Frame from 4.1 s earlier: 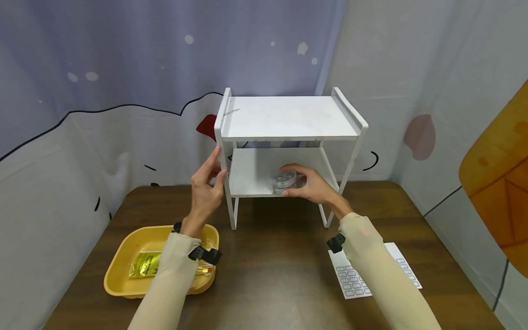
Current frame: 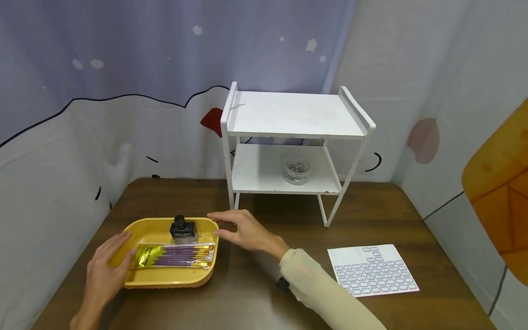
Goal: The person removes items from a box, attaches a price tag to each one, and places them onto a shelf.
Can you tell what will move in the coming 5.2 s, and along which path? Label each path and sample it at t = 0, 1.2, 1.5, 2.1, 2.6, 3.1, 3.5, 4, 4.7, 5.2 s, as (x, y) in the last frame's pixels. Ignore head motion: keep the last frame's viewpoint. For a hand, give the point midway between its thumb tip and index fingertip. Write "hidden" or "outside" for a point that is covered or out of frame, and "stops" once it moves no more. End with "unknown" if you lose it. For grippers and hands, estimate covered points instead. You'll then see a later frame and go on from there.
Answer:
black ink bottle: (183, 231) (183, 232) (184, 231) (189, 232) (197, 228) (238, 235) (261, 244) (271, 251) stops
right hand: (210, 224) (180, 224) (180, 225) (185, 223) (196, 218) (238, 226) (261, 236) (271, 242) (272, 244) (284, 241)

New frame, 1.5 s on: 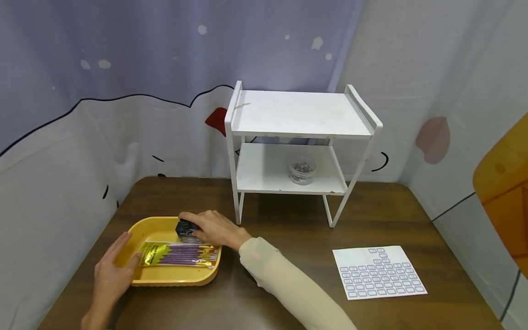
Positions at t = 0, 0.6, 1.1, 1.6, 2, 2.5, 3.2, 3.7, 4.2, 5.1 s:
black ink bottle: (189, 230) (194, 231) (201, 227) (242, 235) (265, 244) (276, 251) stops
left hand: (136, 240) (135, 240) (135, 240) (134, 240) (135, 240) (135, 239) (136, 239) (135, 238) (143, 226) (318, 300)
right hand: (185, 224) (190, 222) (201, 217) (242, 225) (265, 236) (276, 242) (276, 244) (288, 241) (343, 238) (375, 259)

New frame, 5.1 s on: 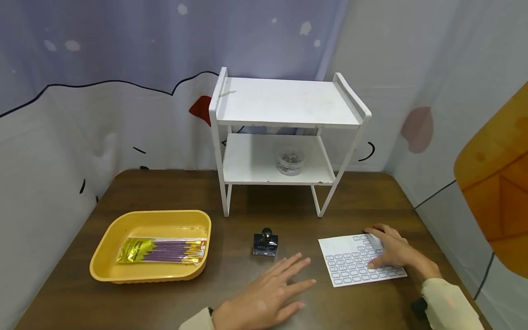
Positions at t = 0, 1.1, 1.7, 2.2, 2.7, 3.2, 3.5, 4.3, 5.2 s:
white sheet of price labels: (363, 258) (361, 259) (361, 257) (362, 257) (361, 255) (359, 255) (360, 259) (343, 273) (339, 273)
right hand: (361, 247) (357, 245) (369, 236) (371, 235) (364, 239) (366, 234) (363, 234) (346, 237) (343, 237)

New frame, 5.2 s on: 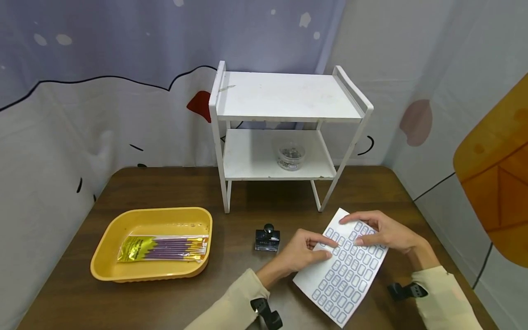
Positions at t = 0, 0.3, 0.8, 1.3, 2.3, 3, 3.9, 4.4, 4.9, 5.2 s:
white sheet of price labels: (342, 268) (342, 264) (340, 272) (337, 272) (336, 272) (352, 260) (365, 259) (365, 260) (365, 259) (370, 261)
small white price sticker: hidden hidden hidden (332, 249) (328, 244) (321, 240) (323, 242) stops
left hand: (330, 250) (329, 252) (330, 250) (327, 246) (324, 241) (317, 238) (315, 242) (315, 246) stops
right hand: (344, 232) (344, 232) (342, 235) (339, 237) (339, 238) (355, 234) (370, 237) (370, 237) (371, 237) (375, 240)

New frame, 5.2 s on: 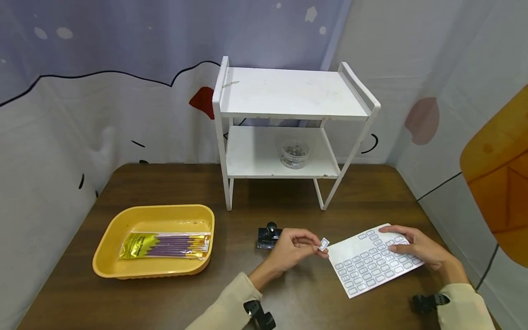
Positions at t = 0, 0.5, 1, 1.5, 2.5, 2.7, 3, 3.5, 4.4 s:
small white price sticker: (323, 244) (320, 245) (307, 238) (277, 223) (251, 221) (252, 221) (260, 230) (269, 236) (272, 236)
left hand: (317, 246) (318, 246) (306, 239) (276, 223) (250, 218) (252, 220) (259, 228) (267, 234) (267, 234)

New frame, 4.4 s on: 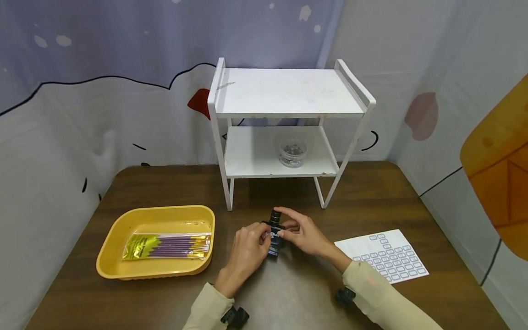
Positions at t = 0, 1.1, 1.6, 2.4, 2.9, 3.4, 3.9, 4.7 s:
left hand: (267, 233) (265, 233) (265, 234) (264, 233) (261, 228) (230, 180) (211, 136) (213, 129)

